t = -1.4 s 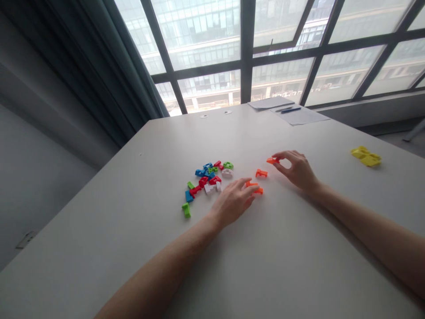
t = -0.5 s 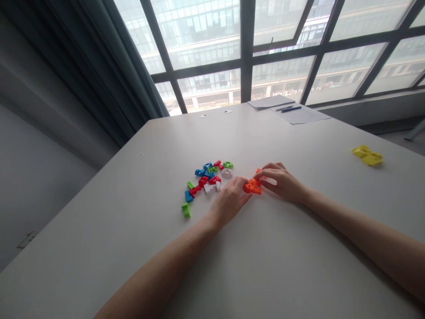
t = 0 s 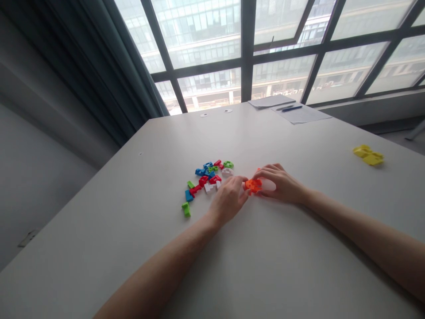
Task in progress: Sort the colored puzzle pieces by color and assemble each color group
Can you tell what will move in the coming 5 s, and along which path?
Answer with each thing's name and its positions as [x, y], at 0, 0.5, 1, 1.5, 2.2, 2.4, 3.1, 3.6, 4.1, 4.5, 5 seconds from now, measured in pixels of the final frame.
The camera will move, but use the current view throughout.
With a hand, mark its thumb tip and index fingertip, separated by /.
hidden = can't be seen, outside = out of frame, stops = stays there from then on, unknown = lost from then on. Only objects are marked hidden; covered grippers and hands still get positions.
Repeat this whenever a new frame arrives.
left hand: [247, 190]/[249, 183] [248, 191]/[251, 183] [245, 189]/[250, 179] [243, 187]/[248, 180] [245, 189]/[249, 181] [246, 191]/[249, 175] [250, 192]/[250, 171] [252, 195]/[251, 180] [252, 195]/[251, 180] [252, 197]/[254, 179] [251, 194]/[255, 187]
right hand: [257, 191]/[255, 183] [258, 188]/[255, 181] [261, 181]/[256, 173] [265, 170]/[264, 171] [261, 173]/[254, 173] stops

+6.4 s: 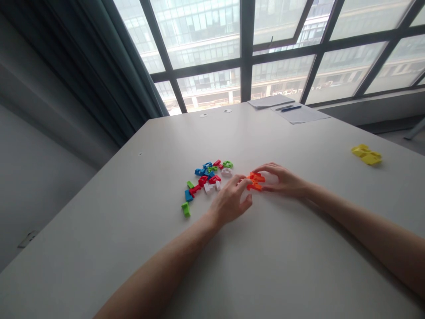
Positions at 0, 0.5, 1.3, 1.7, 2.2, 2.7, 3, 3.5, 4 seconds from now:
orange puzzle piece: [256, 181] [255, 181] [256, 181] [260, 178] [265, 174] stops
orange puzzle piece: [257, 176] [257, 176] [256, 176] [261, 174] [265, 170] stops
orange puzzle piece: [256, 186] [255, 185] [255, 185] [260, 182] [265, 178] stops
left hand: [248, 195]/[254, 186] [245, 191]/[249, 183] [244, 190]/[247, 180] [242, 189]/[246, 180] [242, 189]/[248, 184] [241, 205]/[249, 196] [237, 212]/[246, 200] stops
right hand: [260, 188]/[254, 174] [261, 185]/[254, 174] [256, 190]/[251, 172] [262, 185]/[254, 169] [272, 169]/[262, 161] [289, 170]/[283, 166] [289, 173]/[282, 168] [289, 173]/[282, 165] [269, 183]/[261, 164]

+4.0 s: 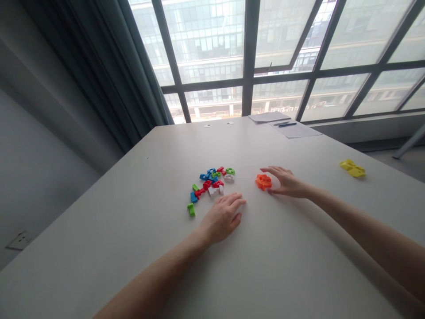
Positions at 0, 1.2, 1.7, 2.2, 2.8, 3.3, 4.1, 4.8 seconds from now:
orange puzzle piece: [263, 182] [313, 178] [334, 170] stops
orange puzzle piece: [264, 177] [315, 175] [335, 166] stops
orange puzzle piece: [264, 185] [313, 182] [334, 173] stops
white puzzle piece: [221, 191] [221, 191] [221, 191] [221, 191] [221, 191] [225, 192] [245, 197] [260, 176]
left hand: [239, 215]/[247, 204] [238, 214]/[247, 204] [238, 213]/[247, 203] [238, 214]/[247, 204] [219, 196]/[220, 186] [218, 196]/[223, 190] [238, 205]/[241, 201] [222, 197]/[227, 190]
right hand: [267, 189]/[260, 172] [317, 180]/[310, 173] [333, 164]/[331, 162] unknown

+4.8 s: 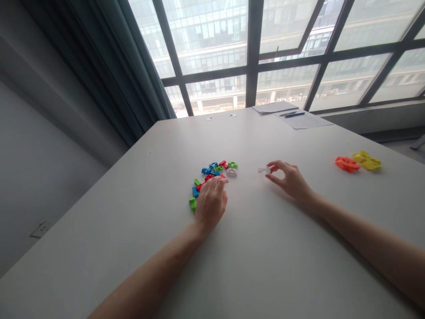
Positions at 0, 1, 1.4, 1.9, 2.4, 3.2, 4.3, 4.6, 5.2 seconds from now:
white puzzle piece: hidden [230, 194] [238, 199] [244, 202] [244, 197] [245, 196] [262, 178] stops
left hand: [224, 191]/[229, 184] [236, 197]/[238, 185] [245, 206]/[244, 190] [249, 212]/[251, 195] [243, 200]/[241, 196] [242, 199]/[239, 197] [237, 195]/[237, 197] [230, 187]/[232, 187] [224, 183]/[228, 182]
right hand: [266, 175]/[267, 169] [270, 172]/[268, 167] [246, 201]/[244, 204] [246, 204]/[246, 207] [248, 199]/[248, 201] [250, 197]/[249, 195] [264, 177]/[266, 177] [264, 175]/[263, 176] [235, 175]/[232, 173]

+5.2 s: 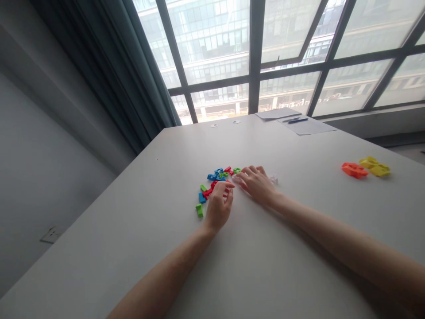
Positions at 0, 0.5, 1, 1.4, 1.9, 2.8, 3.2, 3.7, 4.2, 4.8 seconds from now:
white puzzle piece: [236, 180] [242, 190] [249, 200] [251, 198] [251, 201] [253, 199] [253, 200] [251, 197] [252, 198] [281, 168]
left hand: [231, 190]/[234, 188] [234, 192]/[237, 188] [249, 204]/[248, 200] [249, 205]/[249, 199] [249, 207]/[249, 203] [249, 204]/[248, 204] [252, 208]/[249, 201] [249, 204]/[247, 200] [249, 204]/[247, 199] [247, 205]/[249, 203]
right hand: [241, 181]/[238, 179] [246, 191]/[246, 190] [255, 201]/[254, 198] [256, 200]/[256, 195] [256, 202]/[255, 197] [256, 203]/[255, 196] [257, 201]/[256, 194] [257, 200]/[254, 196] [256, 200]/[256, 199] [284, 168]/[285, 170]

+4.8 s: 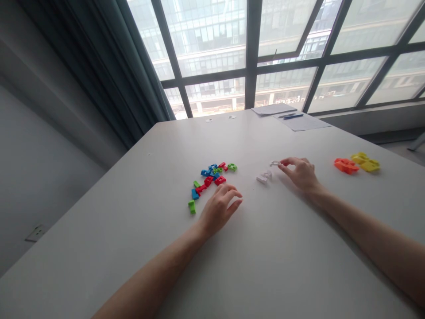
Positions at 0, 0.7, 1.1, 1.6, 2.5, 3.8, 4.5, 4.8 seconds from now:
white puzzle piece: [275, 164] [270, 168] [271, 169] [270, 169] [270, 169] [260, 175] [266, 172] [269, 169]
left hand: [240, 200]/[242, 199] [240, 201]/[243, 197] [240, 201]/[243, 198] [240, 201]/[243, 198] [239, 201]/[243, 198] [244, 203]/[250, 194] [260, 184]/[259, 176] [261, 187]/[259, 165]
right hand: [278, 164]/[279, 165] [277, 168]/[275, 167] [270, 175]/[266, 172] [266, 181]/[265, 179] [275, 174]/[269, 168] [271, 180]/[265, 174] [273, 177]/[269, 171] [274, 171]/[273, 165]

